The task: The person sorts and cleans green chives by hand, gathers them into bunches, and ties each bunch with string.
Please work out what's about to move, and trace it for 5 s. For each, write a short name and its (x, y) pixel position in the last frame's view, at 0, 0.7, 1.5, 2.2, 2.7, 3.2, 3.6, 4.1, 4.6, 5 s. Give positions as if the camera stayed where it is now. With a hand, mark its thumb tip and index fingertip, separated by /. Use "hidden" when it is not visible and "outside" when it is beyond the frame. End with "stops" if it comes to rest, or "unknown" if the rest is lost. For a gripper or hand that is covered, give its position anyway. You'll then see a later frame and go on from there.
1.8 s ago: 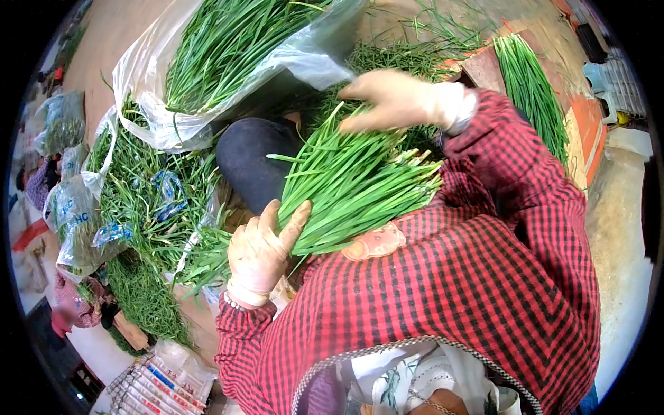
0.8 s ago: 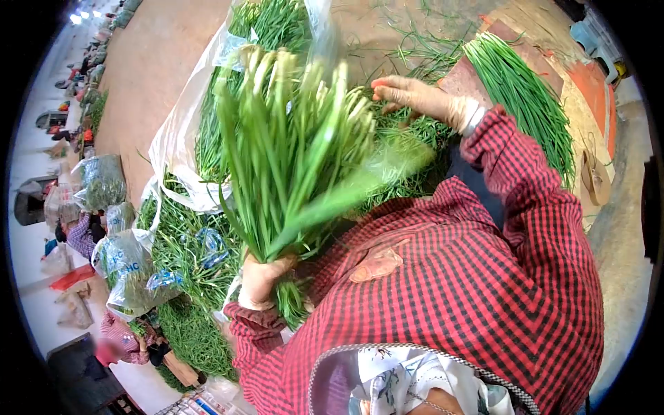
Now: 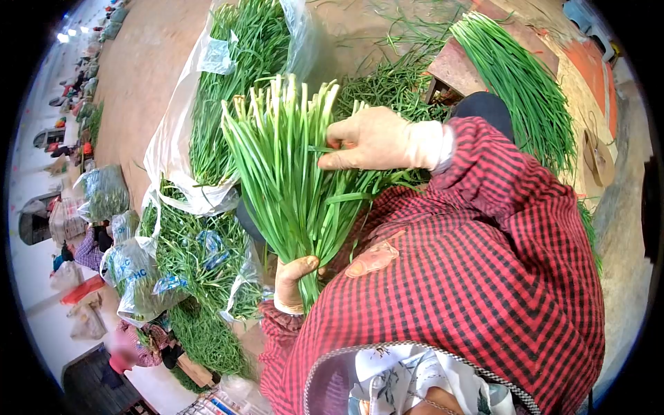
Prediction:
large bunch of green chives: (296, 176) (284, 191) (284, 175) (276, 175) (336, 62) (376, 86) (329, 159) (341, 177) (339, 187) (349, 191)
left hand: (309, 261)/(309, 241) (291, 271)/(295, 256) (310, 263)/(308, 241) (291, 252)/(288, 236) (373, 162)/(334, 125) (310, 156)/(332, 124) (252, 183)/(273, 132) (266, 176)/(284, 127) (263, 172)/(281, 98) (269, 180)/(279, 92)
right hand: (328, 162)/(337, 143) (378, 104)/(382, 102) (326, 229)/(329, 219) (384, 165)/(388, 169) (343, 103)/(325, 94) (410, 113)/(380, 67) (367, 199)/(359, 125) (319, 135)/(328, 123) (325, 122)/(326, 109) (305, 124)/(305, 111)

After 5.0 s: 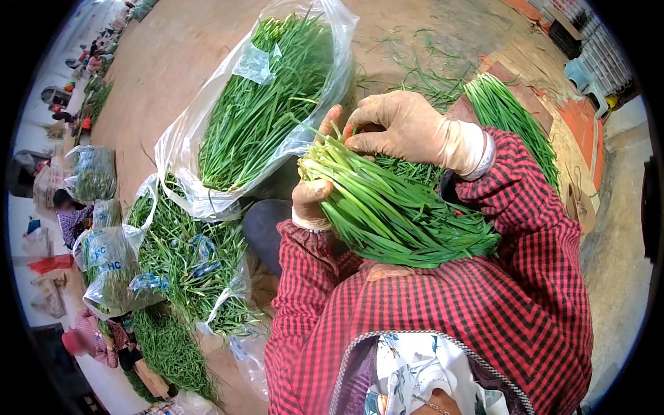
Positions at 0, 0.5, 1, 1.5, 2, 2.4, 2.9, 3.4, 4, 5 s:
large bunch of green chives: (389, 207) (387, 211) (390, 213) (395, 209) (443, 166) (580, 106) (507, 126) (511, 116) hidden hidden
left hand: (326, 183)/(337, 110) (327, 187)/(351, 114) (335, 188)/(372, 134) (324, 149)/(323, 105) (375, 45)/(372, 16) (567, 157)/(550, 92) (500, 114)/(494, 118) (502, 112)/(496, 115) (507, 114)/(515, 98) (510, 112)/(515, 94)
right hand: (356, 144)/(355, 133) (367, 76)/(365, 72) (307, 111)/(318, 120) (353, 200)/(349, 115) (413, 161)/(399, 54) (588, 67)/(579, 25) (498, 100)/(514, 78) (514, 79)/(510, 82) (508, 85)/(501, 80) (512, 80)/(508, 75)

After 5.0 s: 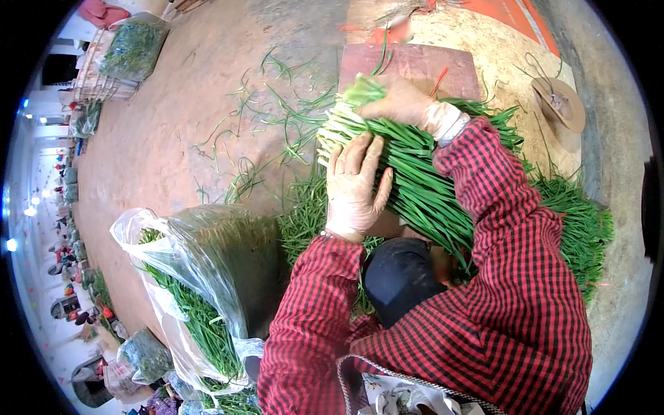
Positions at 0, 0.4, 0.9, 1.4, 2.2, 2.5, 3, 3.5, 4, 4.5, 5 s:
small bunch of green chives: (415, 109) (445, 111) (601, 92) outside (265, 353) (262, 356) (265, 360) (290, 346) (261, 364) (268, 362) (224, 377)
left hand: (387, 171)/(376, 138) (376, 129)/(367, 95) (381, 127)/(372, 111) (436, 362)/(338, 207) (292, 376)/(282, 354) (287, 379)/(280, 362) (290, 377)/(284, 368) (307, 365)/(286, 349) (282, 384)/(286, 370) (289, 384)/(295, 370) (235, 383)/(240, 372)
right hand: (358, 113)/(354, 95) (376, 93)/(372, 86) outside unknown

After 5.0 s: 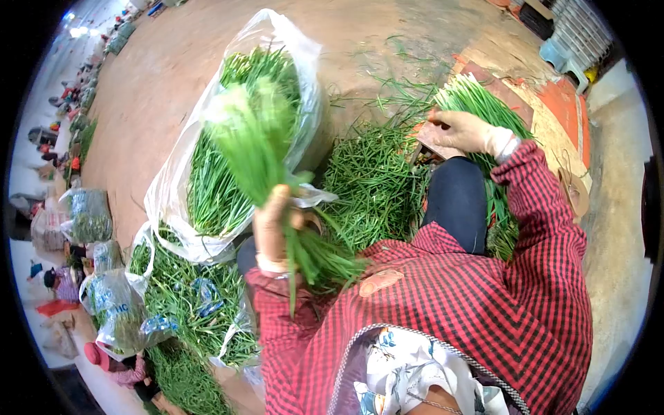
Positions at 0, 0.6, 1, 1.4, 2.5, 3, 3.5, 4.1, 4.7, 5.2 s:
stack of cleaned chives: (482, 109) (482, 109) (482, 109) (514, 116) (489, 133) (489, 133) (489, 133) (489, 133) (489, 133) (497, 142)
small bunch of green chives: (268, 176) (238, 168) (279, 128) stops
red tying string: hidden (546, 81) (546, 81) (546, 81) (525, 95) (521, 84) (515, 81) (507, 80) (517, 79) (500, 94)
left hand: (284, 185)/(292, 183) (235, 145)/(208, 129) (459, 104)/(438, 96) (487, 114)/(466, 96) (464, 133)/(461, 121) (479, 141)/(471, 133) (469, 148)/(462, 144) (451, 133)/(445, 129) (469, 123)/(470, 124) (477, 130)/(476, 133)
right hand: (439, 137)/(434, 116) (534, 104)/(533, 104) (497, 81)/(494, 89) (489, 99)/(498, 98) (512, 103)/(510, 104) (502, 107)/(503, 107) (502, 108)/(498, 110) (486, 103)/(485, 105) (493, 99)/(490, 104) (469, 116)/(468, 115)

